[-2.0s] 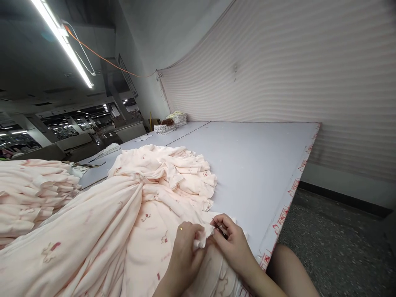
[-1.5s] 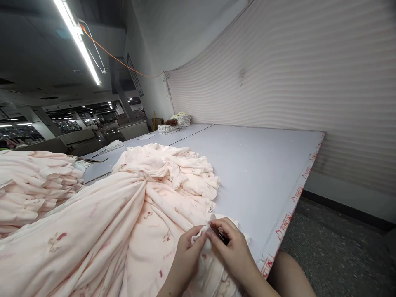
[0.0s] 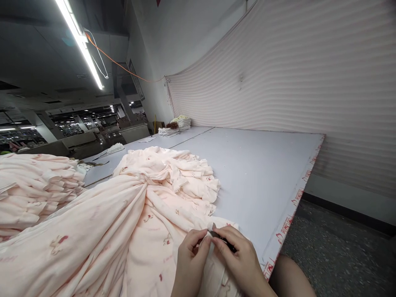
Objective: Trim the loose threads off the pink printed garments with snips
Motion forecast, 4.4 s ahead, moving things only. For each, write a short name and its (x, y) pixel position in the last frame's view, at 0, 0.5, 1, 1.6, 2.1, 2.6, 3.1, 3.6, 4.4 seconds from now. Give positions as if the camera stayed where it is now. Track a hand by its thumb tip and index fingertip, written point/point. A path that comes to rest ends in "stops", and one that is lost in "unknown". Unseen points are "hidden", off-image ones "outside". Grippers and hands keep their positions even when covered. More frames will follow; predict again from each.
black thread snips: (222, 239) (236, 227) (236, 232) (233, 219) (223, 230) (225, 229) (228, 231) (230, 234) (246, 224)
bundle of pink printed garments: (144, 221) (146, 219) (149, 212) (151, 209) (148, 211) (148, 209) (149, 209) (148, 209) (153, 209)
left hand: (209, 237)/(213, 230) (174, 213)/(178, 209) (216, 236)/(221, 232) (217, 226)/(218, 226) (212, 223)/(214, 227) (213, 226)/(216, 227) (213, 225)/(218, 221) (213, 226)/(220, 224) (229, 234)/(225, 232)
right hand: (216, 238)/(211, 232) (231, 228)/(227, 229) (229, 230)/(230, 232) (226, 214)/(224, 220) (220, 229)/(215, 223) (219, 226)/(215, 230) (220, 228)/(217, 226) (224, 232)/(219, 231) (242, 223)/(240, 230)

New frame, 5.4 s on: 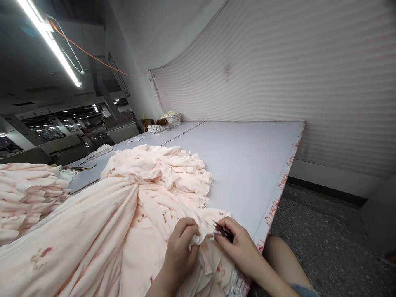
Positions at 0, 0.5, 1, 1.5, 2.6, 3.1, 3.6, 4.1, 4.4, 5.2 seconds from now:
black thread snips: (224, 232) (230, 227) (221, 245) (218, 240) (216, 231) (228, 218) (244, 219) (224, 225) (220, 231) (212, 242)
left hand: (191, 243)/(199, 239) (194, 245)/(199, 247) (195, 244)/(199, 247) (193, 241)/(195, 244) (198, 223)/(201, 224) (173, 211)/(169, 205) (212, 224)/(214, 224) (173, 218)/(169, 223) (200, 239)/(200, 225) (191, 240)/(193, 242)
right hand: (218, 233)/(217, 233) (219, 230)/(219, 232) (212, 246)/(210, 250) (211, 247)/(208, 240) (209, 228)/(204, 228) (225, 220)/(224, 221) (237, 217)/(236, 220) (218, 224)/(217, 225) (212, 228)/(212, 232) (204, 243)/(199, 240)

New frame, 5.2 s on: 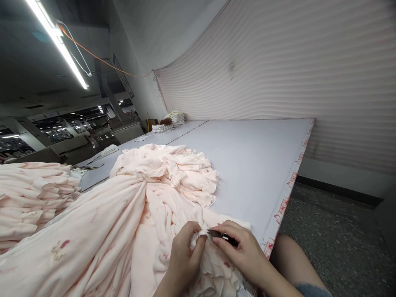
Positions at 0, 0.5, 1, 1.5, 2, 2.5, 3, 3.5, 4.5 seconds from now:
black thread snips: (223, 237) (220, 238) (219, 236) (221, 237) (221, 232) (215, 232) (220, 224) (218, 233) (247, 226)
left hand: (201, 235)/(203, 237) (201, 236)/(204, 236) (202, 234)/(206, 235) (202, 235)/(206, 235) (203, 231)/(205, 234) (203, 225)/(207, 231) (204, 225)/(205, 231) (204, 226)/(205, 233) (158, 200)/(153, 194)
right hand: (215, 238)/(209, 235) (215, 241)/(208, 235) (214, 238)/(208, 235) (215, 240)/(209, 235) (214, 229)/(213, 229) (210, 232)/(205, 227) (211, 222)/(213, 228) (208, 234)/(205, 230) (248, 230)/(243, 227)

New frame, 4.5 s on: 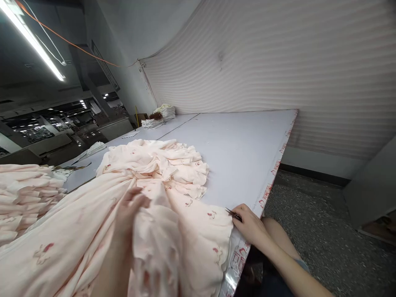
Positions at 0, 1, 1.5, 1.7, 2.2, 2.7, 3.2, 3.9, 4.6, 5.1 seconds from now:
black thread snips: (234, 214) (221, 222) (216, 223) (216, 223) (215, 223) (215, 214) (209, 211) (206, 217) (228, 225) (206, 205)
bundle of pink printed garments: (134, 210) (134, 212) (132, 215) (132, 214) (133, 214) (132, 214) (131, 215) (129, 216) (128, 220) (127, 223)
left hand: (146, 197)/(141, 191) (199, 220)/(202, 222) (197, 222)/(202, 222) (197, 222)/(203, 222) (197, 222)/(203, 223) (196, 218)/(199, 221) (196, 218)/(199, 214) (193, 215)/(195, 215) unknown
right hand: (235, 218)/(231, 216) (212, 222)/(212, 222) (206, 223)/(202, 226) (207, 223)/(203, 225) (207, 224)/(202, 227) (208, 215)/(208, 219) (201, 208)/(201, 213) (198, 216)/(195, 219) (226, 226)/(226, 227) (200, 205)/(203, 213)

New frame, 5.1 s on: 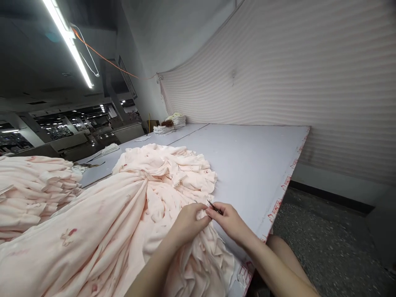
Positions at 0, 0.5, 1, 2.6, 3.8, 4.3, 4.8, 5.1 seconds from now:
black thread snips: (215, 209) (227, 221) (227, 229) (226, 209) (189, 213) (182, 186) (225, 197) (235, 198)
bundle of pink printed garments: (144, 216) (147, 210) (148, 209) (145, 210) hidden (134, 199) (143, 208) (148, 206)
left hand: (208, 215)/(210, 208) (205, 221)/(208, 213) (203, 223)/(209, 224) (202, 219)/(205, 223) unknown
right hand: (210, 207)/(212, 217) (217, 218)/(217, 227) (218, 232)/(216, 229) (216, 209)/(216, 218) (183, 217)/(179, 222) (183, 189)/(180, 190) (220, 189)/(220, 199) (229, 189)/(224, 197)

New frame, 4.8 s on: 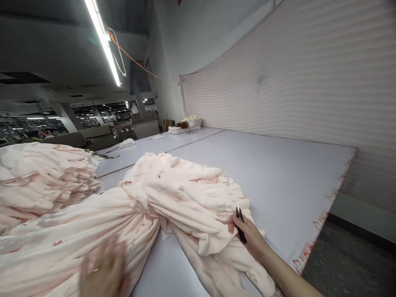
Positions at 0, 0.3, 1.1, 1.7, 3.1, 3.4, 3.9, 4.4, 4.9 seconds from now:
black thread snips: (240, 225) (255, 232) (236, 273) (233, 272) (216, 270) (218, 271) (217, 272) outside outside
bundle of pink printed garments: (145, 219) (150, 218) (144, 223) (143, 223) (136, 231) (139, 230) (144, 225) (145, 224) (148, 221)
left hand: (141, 267)/(148, 241) (206, 256)/(217, 234) (199, 269)/(207, 259) (198, 269)/(205, 258) (199, 264)/(201, 266) (204, 267)/(206, 270) (206, 268)/(208, 274) (209, 293)/(207, 289) outside
right hand: (235, 213)/(233, 225) (247, 219)/(239, 225) (228, 272)/(221, 267) (224, 271)/(218, 269) (206, 271)/(203, 267) (207, 273)/(204, 273) (208, 274)/(206, 277) outside outside

